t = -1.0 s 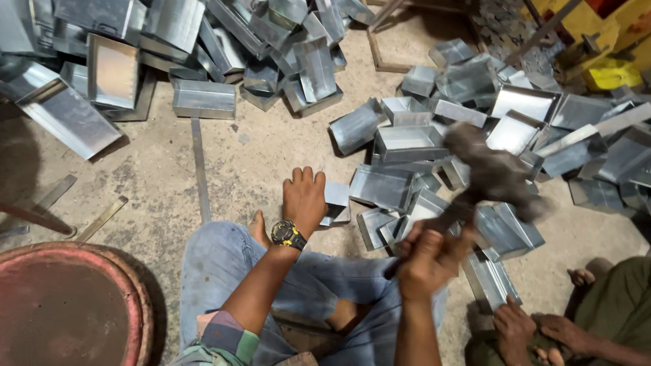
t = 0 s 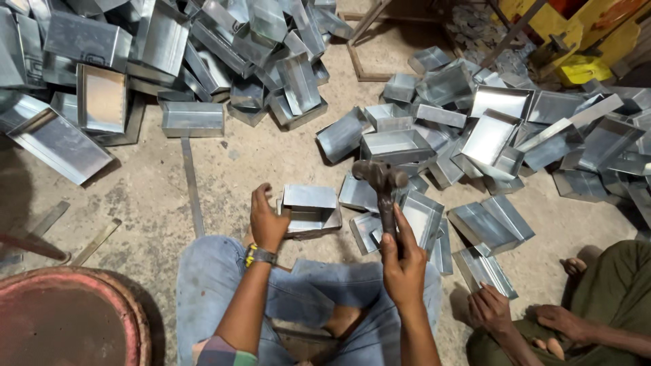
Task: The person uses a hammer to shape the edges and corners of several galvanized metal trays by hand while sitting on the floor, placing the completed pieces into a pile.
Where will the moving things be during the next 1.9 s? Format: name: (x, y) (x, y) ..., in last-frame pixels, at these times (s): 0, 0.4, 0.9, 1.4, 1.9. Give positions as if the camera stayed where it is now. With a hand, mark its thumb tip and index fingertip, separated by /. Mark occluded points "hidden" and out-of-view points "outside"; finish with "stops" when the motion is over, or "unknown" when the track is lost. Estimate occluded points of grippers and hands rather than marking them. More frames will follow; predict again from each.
metal hammer: (384, 195) (367, 208) (409, 199) (357, 198) (358, 206)
left hand: (285, 203)/(272, 180) (286, 218)/(286, 204) (296, 207)/(296, 196) stops
right hand: (383, 232)/(395, 204) (365, 247)/(375, 221) (402, 246)/(424, 218) (364, 231)/(369, 208) (361, 242)/(370, 219)

